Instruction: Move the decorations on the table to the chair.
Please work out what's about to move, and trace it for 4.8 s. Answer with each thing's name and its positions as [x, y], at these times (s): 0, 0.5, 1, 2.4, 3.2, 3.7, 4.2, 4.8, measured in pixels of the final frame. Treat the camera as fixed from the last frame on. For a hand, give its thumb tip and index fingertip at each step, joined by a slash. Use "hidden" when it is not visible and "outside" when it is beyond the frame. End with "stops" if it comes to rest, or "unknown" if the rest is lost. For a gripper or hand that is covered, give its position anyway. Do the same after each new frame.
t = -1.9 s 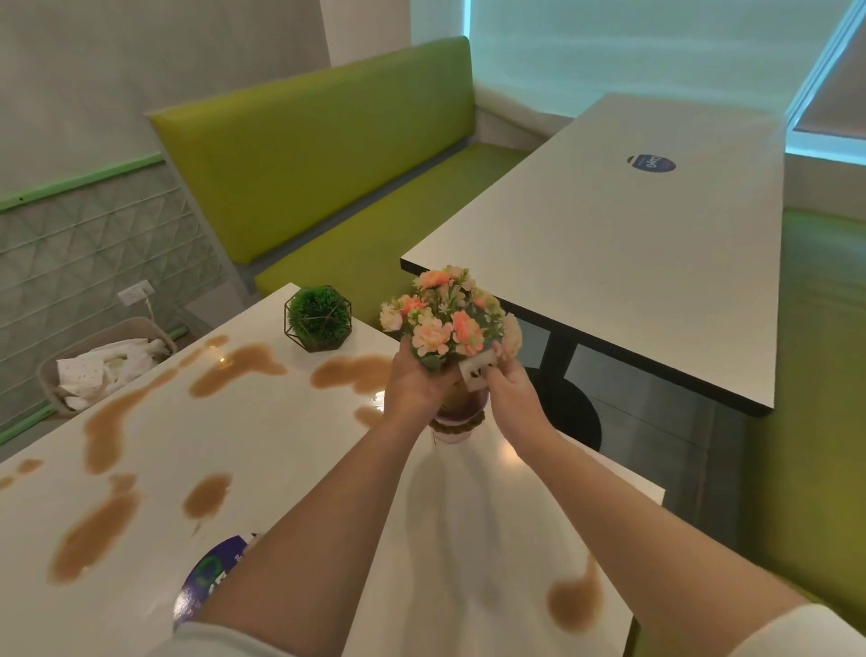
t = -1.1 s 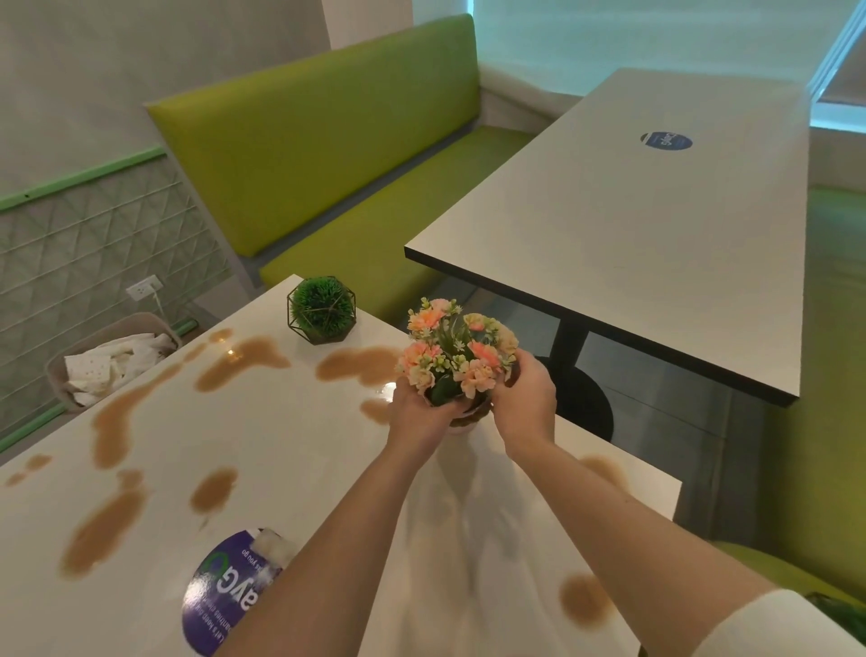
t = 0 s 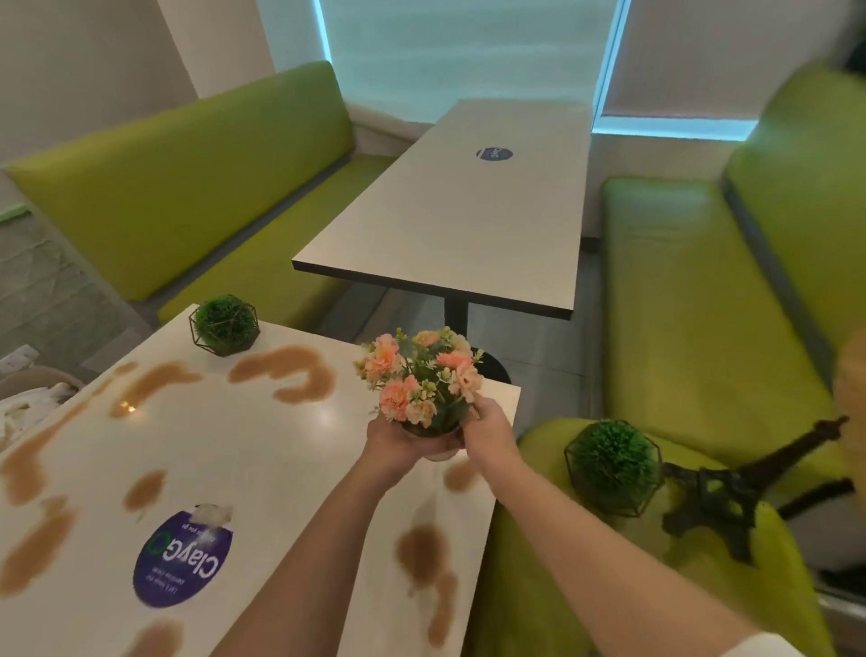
pot of pink flowers: [425, 386] [593, 483] [745, 560] [761, 557] stops
left hand: [471, 441]/[431, 398] [684, 611]/[605, 504] outside/[732, 571] [607, 636]/[576, 580] outside outside outside [45, 456]/[63, 445]
right hand: [462, 402]/[449, 390] [651, 535]/[648, 516] [812, 641]/[790, 601] outside/[670, 620] outside outside [10, 537]/[47, 489] [109, 435]/[132, 411]

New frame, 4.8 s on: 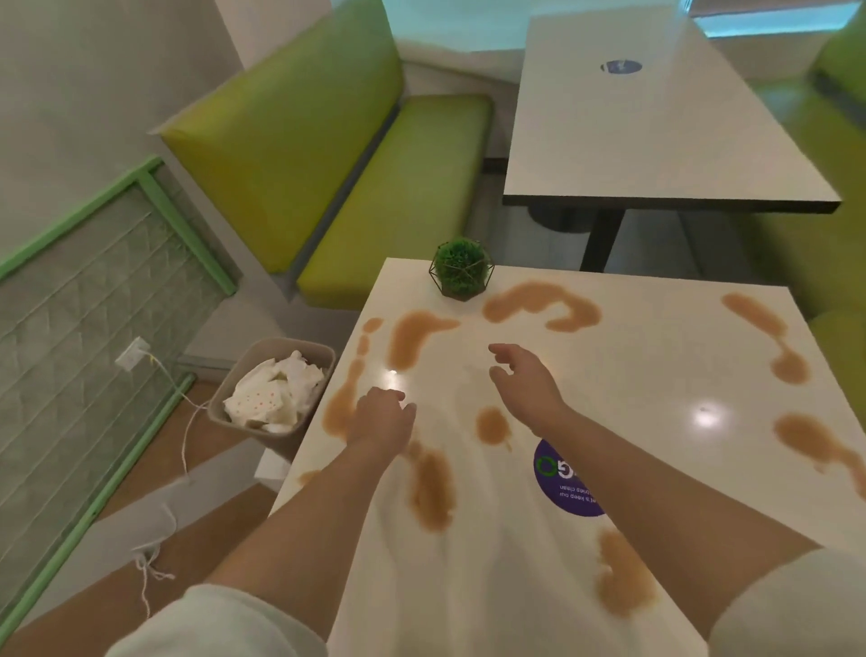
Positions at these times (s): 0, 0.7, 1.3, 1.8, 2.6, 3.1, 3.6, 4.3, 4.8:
green grass ball in wire frame: [461, 268] [462, 266] [458, 259] [494, 296] [741, 454] outside outside outside outside
left hand: [411, 401]/[401, 393] [402, 396]/[388, 382] [396, 392]/[388, 381] [399, 383]/[392, 391] [777, 447]/[689, 444] outside/[851, 452] outside outside outside
right hand: [499, 366]/[493, 344] [459, 271]/[475, 253] [453, 256]/[463, 253] [495, 298]/[516, 285] [817, 497]/[850, 450] outside outside outside outside

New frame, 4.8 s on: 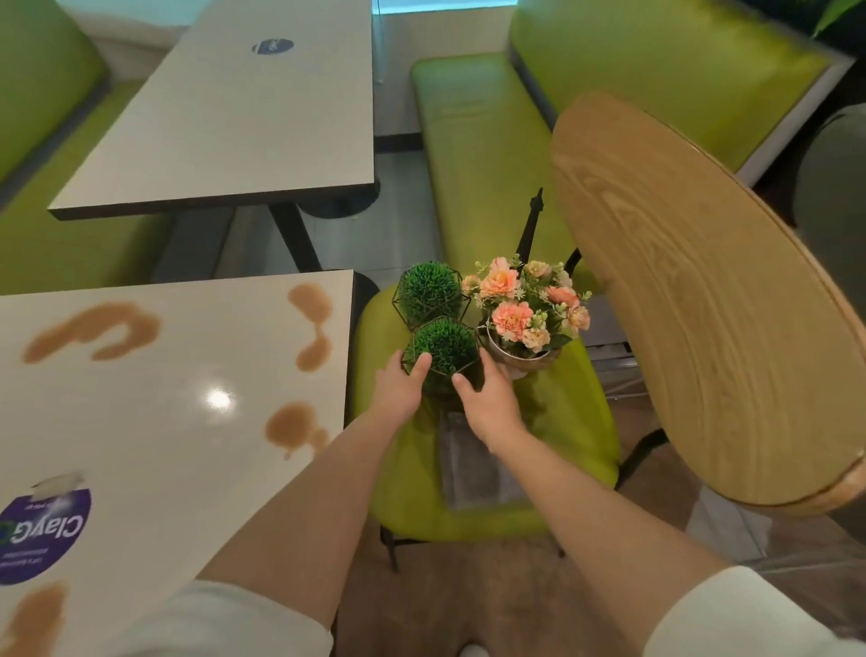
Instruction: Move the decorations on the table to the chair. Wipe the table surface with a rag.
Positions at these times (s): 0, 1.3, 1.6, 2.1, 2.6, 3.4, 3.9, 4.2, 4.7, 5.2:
gray rag: [483, 461] [461, 486] [381, 625] outside [296, 604] [244, 603] [237, 647] [225, 636] outside outside
left hand: [431, 347]/[398, 346] [421, 493]/[417, 487] [348, 596]/[338, 553] outside outside/[162, 629] outside outside outside outside outside
right hand: [458, 371]/[483, 345] [475, 500]/[484, 500] [375, 589]/[355, 591] [312, 618]/[300, 613] [277, 656]/[295, 570] [191, 655]/[193, 589] outside/[176, 646] outside/[162, 633] outside outside

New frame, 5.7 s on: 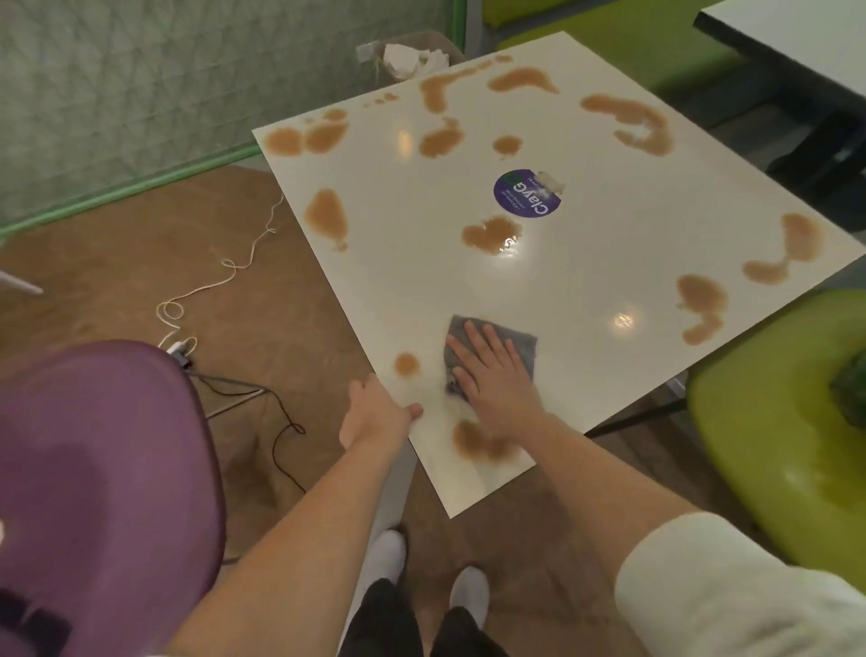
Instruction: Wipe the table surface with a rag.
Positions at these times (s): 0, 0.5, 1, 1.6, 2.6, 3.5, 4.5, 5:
gray rag: [490, 359] [498, 446] [492, 439] [503, 397] [413, 364] [437, 334] [386, 284] [345, 254]
left hand: [419, 406]/[384, 388] [418, 405]/[385, 389] [421, 406]/[394, 383] [423, 406]/[395, 382] [367, 332]/[342, 319] [368, 331]/[323, 275] [337, 295]/[328, 262] [288, 246]/[302, 234]
right hand: [462, 366]/[455, 334] [473, 447]/[458, 419] [457, 453]/[462, 412] [471, 403]/[473, 365] [382, 363]/[386, 335] [403, 337]/[414, 311] [361, 293]/[357, 276] [320, 256]/[317, 242]

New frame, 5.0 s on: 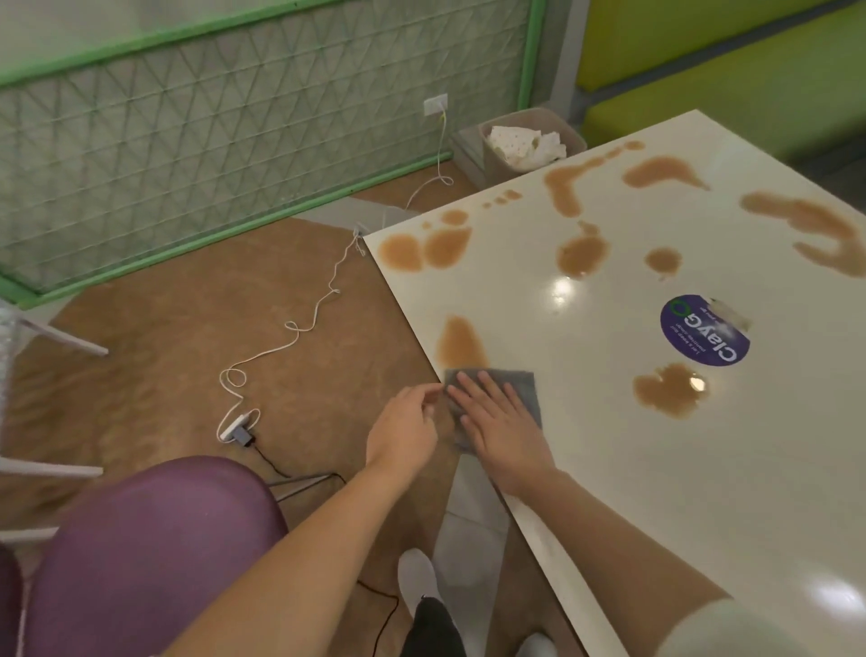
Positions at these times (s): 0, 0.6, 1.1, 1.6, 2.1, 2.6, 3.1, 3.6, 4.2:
gray rag: [492, 410] [533, 377] [538, 360] [533, 357] [509, 377] [499, 367] [512, 349] [493, 347] [488, 338]
left hand: [428, 402]/[439, 382] [422, 331]/[404, 321] stops
right hand: [467, 417]/[453, 388] [503, 379]/[506, 351] [507, 362]/[513, 338] [503, 359]/[506, 335] [492, 371]/[475, 361] [471, 377]/[469, 351] [482, 350]/[490, 328] [464, 350]/[464, 325] [462, 342]/[459, 318]

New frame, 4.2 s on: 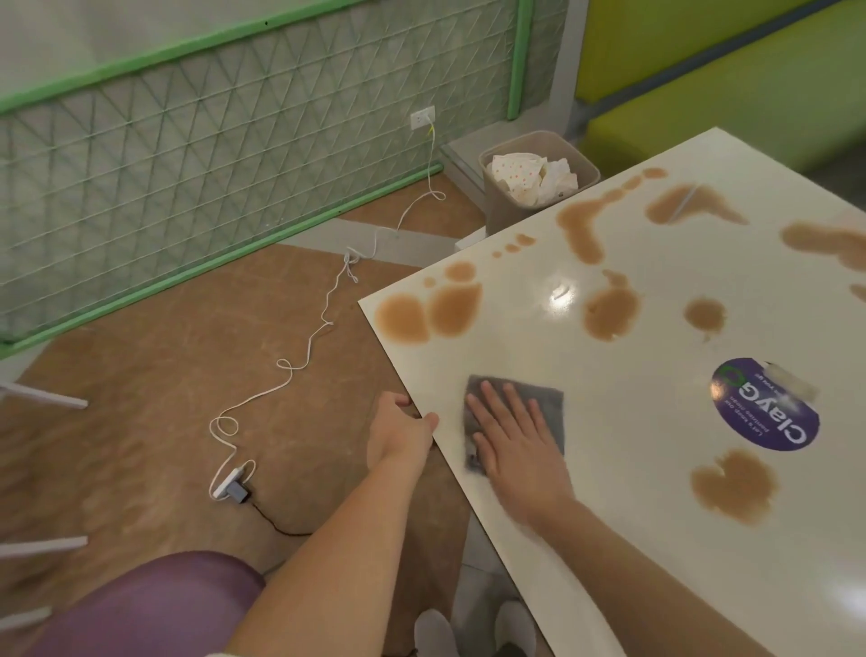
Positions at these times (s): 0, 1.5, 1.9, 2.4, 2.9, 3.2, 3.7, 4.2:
gray rag: [514, 425] [411, 347] [425, 318] [482, 335] [508, 355] [516, 320] [500, 328] [487, 351]
left hand: [433, 416]/[411, 405] [362, 308]/[367, 305] [358, 304]/[366, 303] [375, 294]/[392, 295] [378, 288]/[395, 287] [390, 294]/[391, 286] [389, 301]/[393, 290] [392, 302]/[394, 289]
right hand: [483, 434]/[477, 399] [390, 348]/[388, 336] [404, 315]/[411, 298] [463, 333]/[479, 312] [481, 351]/[503, 333] [489, 317]/[509, 297] [477, 318]/[505, 305] [462, 334]/[490, 327]

